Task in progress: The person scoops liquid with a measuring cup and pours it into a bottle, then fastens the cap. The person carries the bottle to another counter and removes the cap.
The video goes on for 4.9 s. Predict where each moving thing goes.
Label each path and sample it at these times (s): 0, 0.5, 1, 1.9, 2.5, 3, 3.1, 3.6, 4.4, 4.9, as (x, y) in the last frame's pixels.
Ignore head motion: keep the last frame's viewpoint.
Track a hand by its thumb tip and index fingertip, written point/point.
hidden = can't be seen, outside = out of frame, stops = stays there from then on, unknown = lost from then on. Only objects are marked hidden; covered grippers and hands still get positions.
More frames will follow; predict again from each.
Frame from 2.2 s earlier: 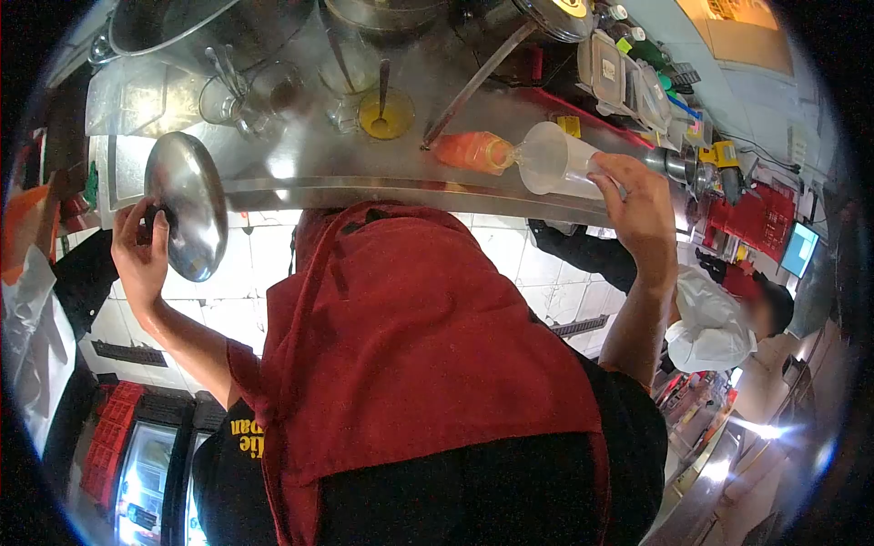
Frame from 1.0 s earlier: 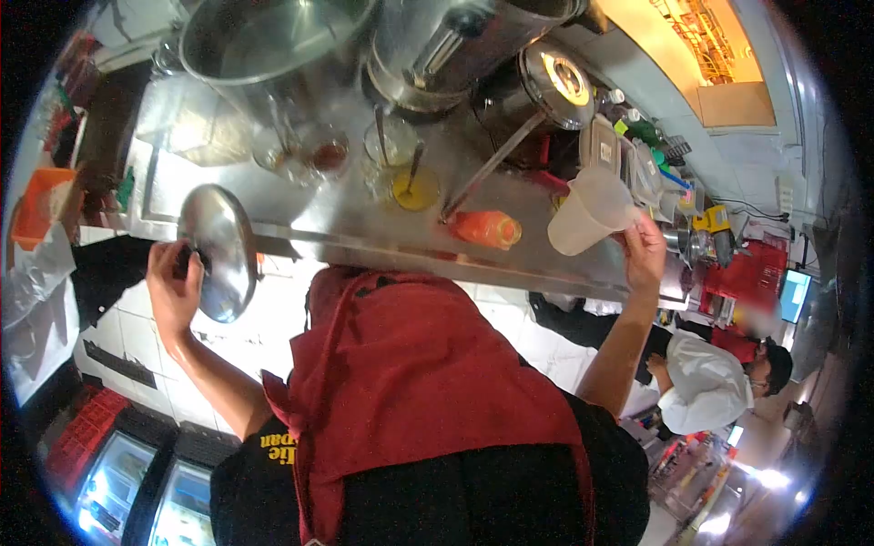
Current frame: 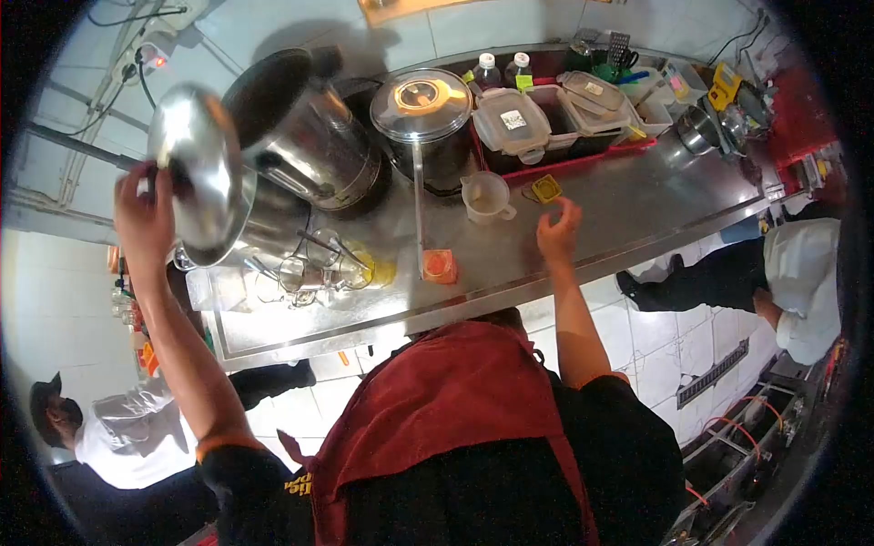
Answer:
steel pot lid: (195, 167) (260, 91) (259, 102) (259, 102) (259, 102) (259, 102) (259, 102) (259, 102) (259, 102) hidden
red drink bottle: (438, 266) (438, 266) (438, 266) (439, 260) (421, 215) (365, 225) (364, 235) (509, 406) (710, 522) (770, 493)
yellow square bottle cap: (546, 188) (547, 192) (560, 238) (444, 243) (421, 200) (372, 193) (327, 223) (551, 469) (728, 545) hidden
left hand: (164, 170)/(157, 162) (248, 69)/(234, 78) (436, 248)/(416, 222) (462, 265)/(432, 238) (453, 224)/(420, 187) (398, 254)/(386, 191) (393, 278)/(402, 205) (527, 420)/(584, 383) (708, 525)/(727, 519) (774, 494)/(776, 494)
right hand: (541, 214)/(553, 195) (541, 202)/(560, 181) (561, 252)/(549, 225) (453, 260)/(423, 229) (413, 221)/(407, 159) (320, 196)/(403, 124) (271, 227)/(327, 112) (521, 517)/(651, 466) unknown

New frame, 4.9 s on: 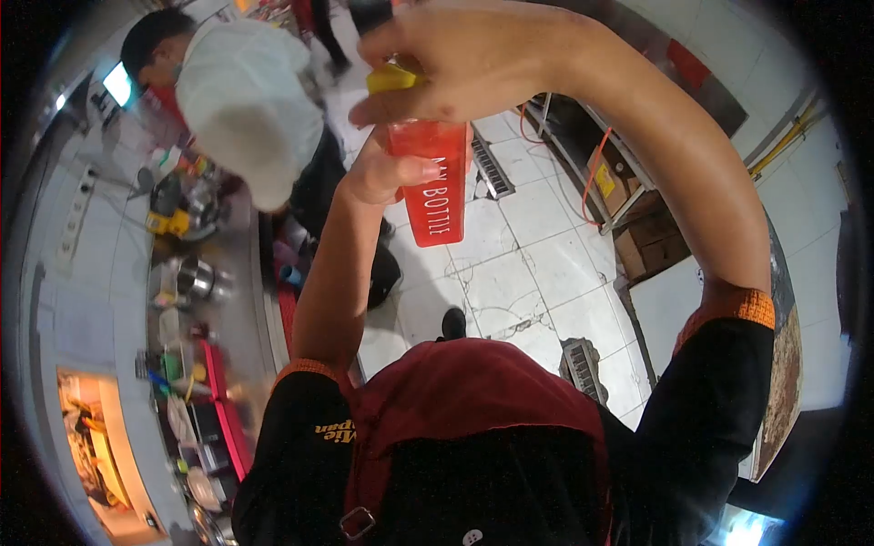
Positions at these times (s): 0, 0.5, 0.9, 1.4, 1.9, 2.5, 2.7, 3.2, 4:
red drink bottle: (433, 180) (463, 38) (474, 4) (461, 10) outside outside outside outside outside
yellow square bottle cap: (396, 79) outside outside outside outside outside outside outside outside
left hand: (427, 167)/(461, 122) (468, 7)/(481, 3) outside outside (488, 14)/(495, 20) (433, 29)/(432, 35) (406, 38)/(405, 44) (366, 8)/(367, 11) (346, 30)/(349, 31)
right hand: (381, 115)/(403, 78) outside outside (455, 1)/outside outside outside outside outside outside

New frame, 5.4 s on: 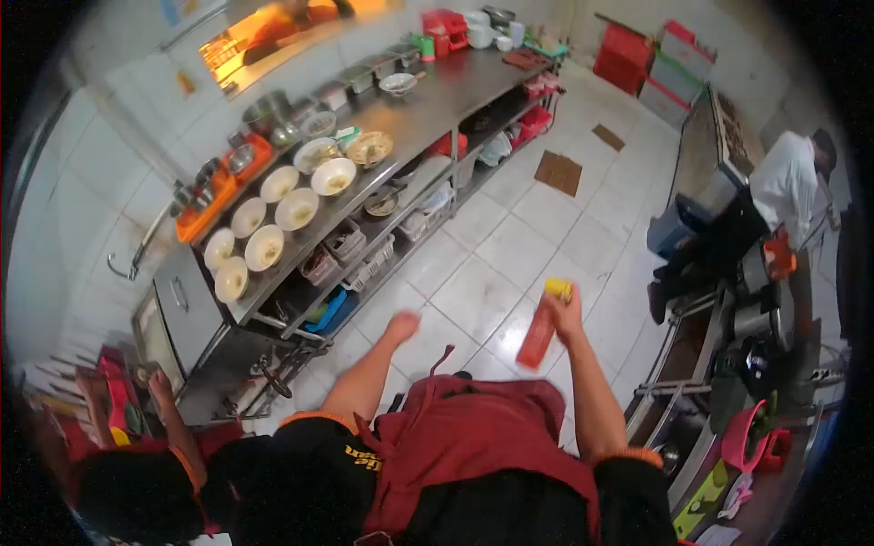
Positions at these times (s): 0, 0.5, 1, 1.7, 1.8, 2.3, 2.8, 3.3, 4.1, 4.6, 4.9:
red drink bottle: (539, 333) (532, 207) (513, 177) (487, 122) (484, 116) (470, 89) (460, 90) (450, 91) (460, 75) stops
yellow square bottle cap: (559, 289) (542, 175) (483, 162) (486, 99) (479, 98) (461, 94) (458, 95) (458, 95) (449, 74) (453, 55) (457, 56)
white bowl of food with cutlery: (397, 83) (397, 83) (397, 83) (397, 83) (397, 83) (397, 83) (396, 85) (396, 80) (395, 83) (390, 70) (350, 31)
left hand: (414, 332)/(412, 336) (414, 333)/(411, 341) (477, 238)/(469, 242) (488, 73)/(473, 64) (480, 69)/(466, 61) (448, 61)/(434, 59) (393, 92)/(386, 102) (392, 87)/(386, 90) (390, 97)/(388, 106) (386, 84)/(388, 89) (337, 46)/(339, 49)
right hand: (558, 292)/(568, 286) (539, 172)/(543, 165) (501, 148)/(484, 122) (477, 88)/(468, 71) (472, 87)/(462, 76) (467, 62)/(448, 63) (403, 77)/(402, 84) (405, 77)/(404, 86) (457, 75)/(448, 66) (455, 66)/(454, 55) (455, 69)/(455, 63)

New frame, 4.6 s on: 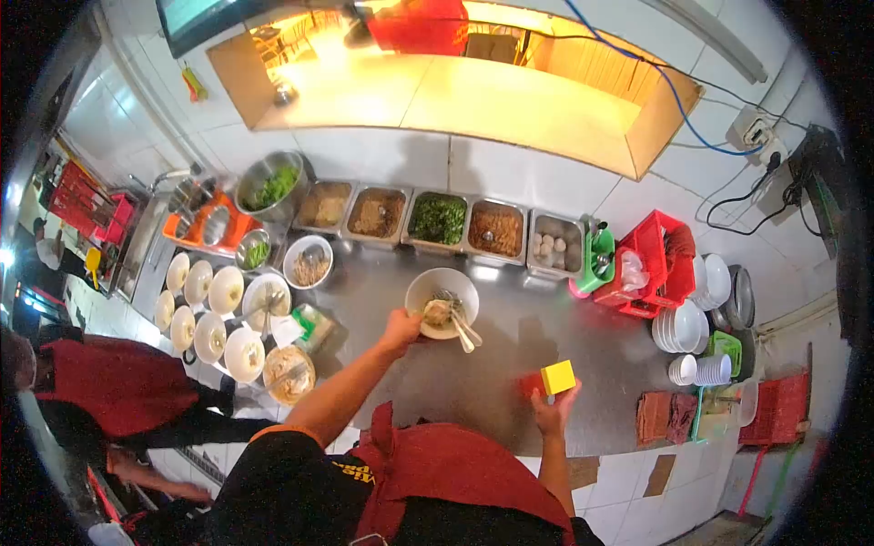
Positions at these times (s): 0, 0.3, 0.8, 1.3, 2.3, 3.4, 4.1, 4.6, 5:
white bowl of food with cutlery: (441, 303) (419, 185) (438, 101) stops
translucent plastic broth jug: (714, 414) (714, 414) (714, 414) (714, 427) (767, 381) hidden (779, 349) (773, 331) (660, 214)
left hand: (421, 311)/(425, 313) (385, 192)/(394, 195) (427, 114)/(433, 112) (469, 230)/(471, 242) (604, 461)/(594, 472) (630, 516)/(622, 528) (586, 485)/(572, 491) (447, 431)/(438, 437) (399, 411)/(384, 419)
right hand: (535, 391)/(565, 373) (533, 393)/(555, 376) (555, 449)/(583, 436) (699, 443)/(696, 444) (768, 391)/(763, 396) (711, 357)/(711, 351) (786, 360)/(784, 362) (796, 349)/(793, 352) (711, 231)/(708, 239)

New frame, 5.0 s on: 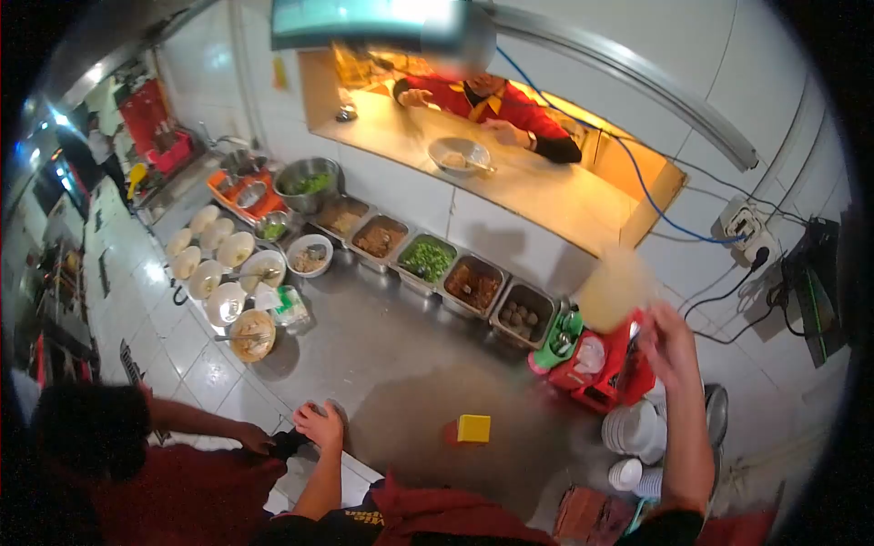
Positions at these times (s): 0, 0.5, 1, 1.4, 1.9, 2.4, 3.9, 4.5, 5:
translucent plastic broth jug: (615, 289) (515, 173) (519, 158) (514, 160) (514, 161) (513, 159) (514, 155) (511, 155) (518, 162)
right hand: (656, 305)/(652, 313) (544, 164)/(541, 170) (539, 140)/(535, 146) (528, 139)/(530, 146) (526, 137)/(530, 143) (522, 135)/(526, 140) (515, 126)/(520, 132) (512, 128)/(520, 132) (547, 156)/(542, 164)

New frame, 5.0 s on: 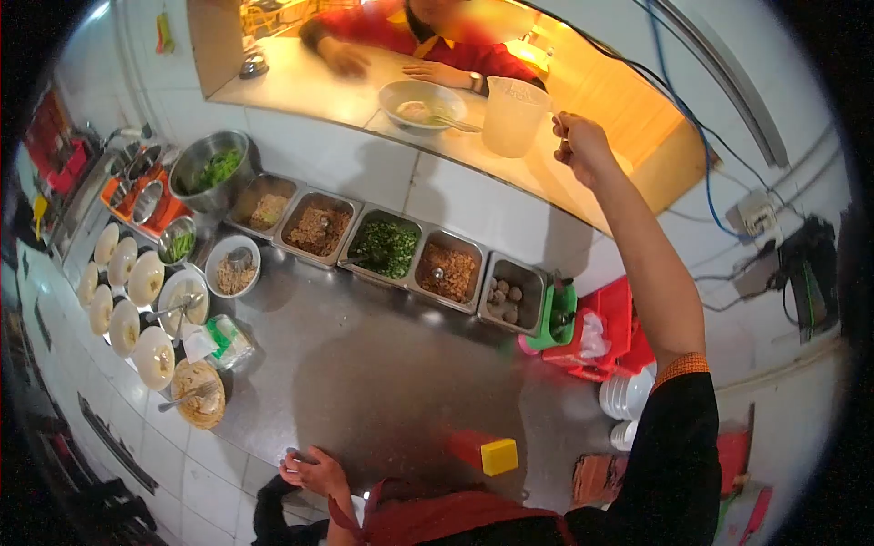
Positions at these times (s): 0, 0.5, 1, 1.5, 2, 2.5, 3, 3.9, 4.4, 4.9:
red drink bottle: (466, 446) (466, 446) (466, 446) (466, 446) (463, 461) (451, 433) (455, 395) (457, 389) (403, 363) (353, 336)
yellow square bottle cap: (498, 456) (498, 456) (498, 456) (498, 456) (499, 457) (476, 413) (477, 384) (473, 360) (409, 336) (350, 310)
translucent plastic broth jug: (515, 117) (665, 415) (676, 494) (657, 485) (657, 483) (661, 460) (661, 460) (661, 460) hidden hidden
left hand: (309, 451)/(290, 455) (312, 446)/(293, 450) (303, 436)/(282, 445) (455, 487)/(425, 446) (487, 469)/(492, 434) (451, 424)/(470, 387) (96, 432)/(268, 28) unknown
right hand: (559, 113)/(552, 123) (679, 405)/(670, 416) (662, 510)/(657, 510) (631, 505)/(631, 502) (640, 498)/(638, 493) (449, 433)/(481, 404) (444, 388)/(460, 371) (441, 369)/(461, 345) unknown

